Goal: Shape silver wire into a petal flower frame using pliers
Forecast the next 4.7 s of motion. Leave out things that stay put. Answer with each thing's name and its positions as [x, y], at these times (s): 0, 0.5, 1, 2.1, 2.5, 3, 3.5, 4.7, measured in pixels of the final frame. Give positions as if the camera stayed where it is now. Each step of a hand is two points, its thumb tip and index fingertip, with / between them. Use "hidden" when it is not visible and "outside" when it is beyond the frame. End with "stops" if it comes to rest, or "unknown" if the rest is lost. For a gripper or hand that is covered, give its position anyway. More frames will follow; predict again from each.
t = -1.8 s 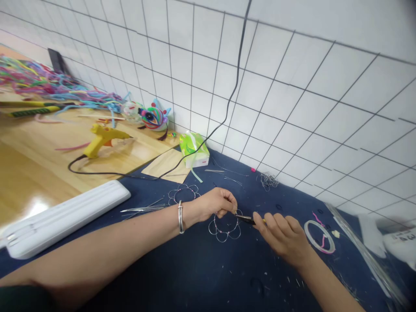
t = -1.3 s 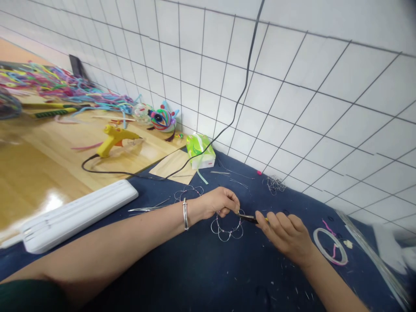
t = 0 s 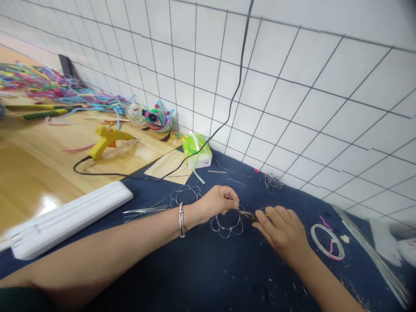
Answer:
silver wire flower frame: [228, 220] [229, 219] [231, 219] [237, 216] [241, 226] [243, 228] [244, 227] [241, 223]
yellow-handled pliers: [255, 217] [258, 219] [259, 223] [267, 214] [259, 215] [258, 217] [266, 214] [263, 222]
left hand: [239, 206]/[238, 205] [240, 203]/[239, 203] [240, 206]/[241, 206] [241, 200]/[239, 200] [247, 211]/[244, 212] [247, 211]/[244, 212] [246, 209]/[243, 208] [244, 208]/[240, 209]
right hand: [260, 224]/[258, 214] [259, 224]/[259, 217] [260, 227]/[260, 224] [259, 222]/[263, 213] [253, 222]/[252, 216] [254, 221]/[251, 221] [263, 220]/[258, 217] [265, 228]/[262, 223]

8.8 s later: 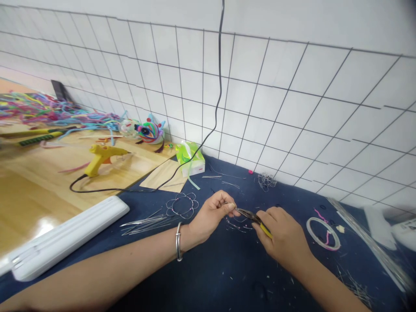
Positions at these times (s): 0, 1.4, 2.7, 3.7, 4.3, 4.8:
silver wire flower frame: [238, 220] [238, 218] [238, 214] [242, 215] [241, 211] [242, 212]
left hand: [235, 203]/[234, 205] [234, 204]/[233, 206] [235, 204]/[233, 205] [235, 207]/[233, 211] [231, 208]/[232, 212] [231, 212]/[235, 215]

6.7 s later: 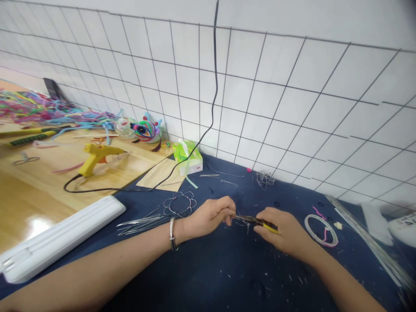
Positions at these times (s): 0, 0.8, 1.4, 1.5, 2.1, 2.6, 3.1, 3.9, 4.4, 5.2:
silver wire flower frame: [240, 222] [239, 224] [238, 227] [238, 228] [238, 223] [240, 229] [241, 240] [243, 242] [244, 241] [247, 239]
yellow-handled pliers: [257, 222] [254, 223] [254, 223] [253, 223] [255, 209] [258, 212] stops
left hand: [231, 210]/[235, 215] [233, 210]/[235, 214] [234, 210]/[235, 213] [233, 209]/[234, 212] [230, 209]/[230, 209] [234, 214]/[234, 215] [238, 218]/[236, 222] [239, 218]/[238, 221] [238, 218]/[236, 221] [237, 231]/[244, 221]
right hand: [258, 228]/[259, 227] [254, 227]/[254, 232] [254, 226]/[255, 234] [255, 225]/[255, 231] [255, 216]/[252, 206] [247, 232]/[245, 216] [250, 232]/[247, 227] [254, 223]/[250, 231] [253, 224]/[249, 231] [256, 221]/[253, 229]

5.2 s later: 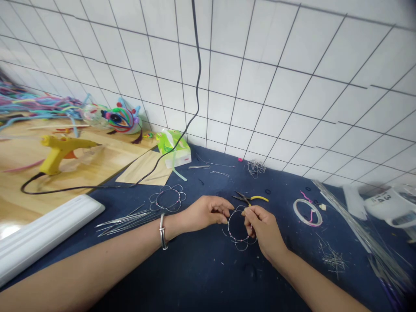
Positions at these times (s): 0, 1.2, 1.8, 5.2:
silver wire flower frame: [239, 228] [239, 227] [236, 230] [233, 259]
left hand: [228, 221]/[236, 211] [230, 221]/[232, 213] [234, 214]/[231, 215] [236, 221]/[227, 232]

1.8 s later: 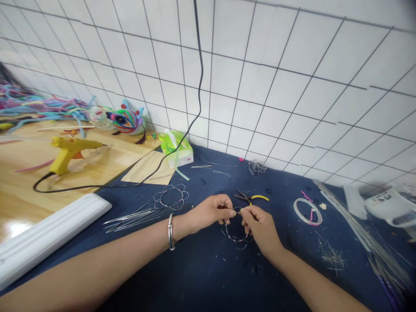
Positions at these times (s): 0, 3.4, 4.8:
silver wire flower frame: [237, 227] [234, 253] [237, 245]
left hand: [235, 212]/[232, 213] [237, 217]/[228, 228] [237, 220]/[234, 228]

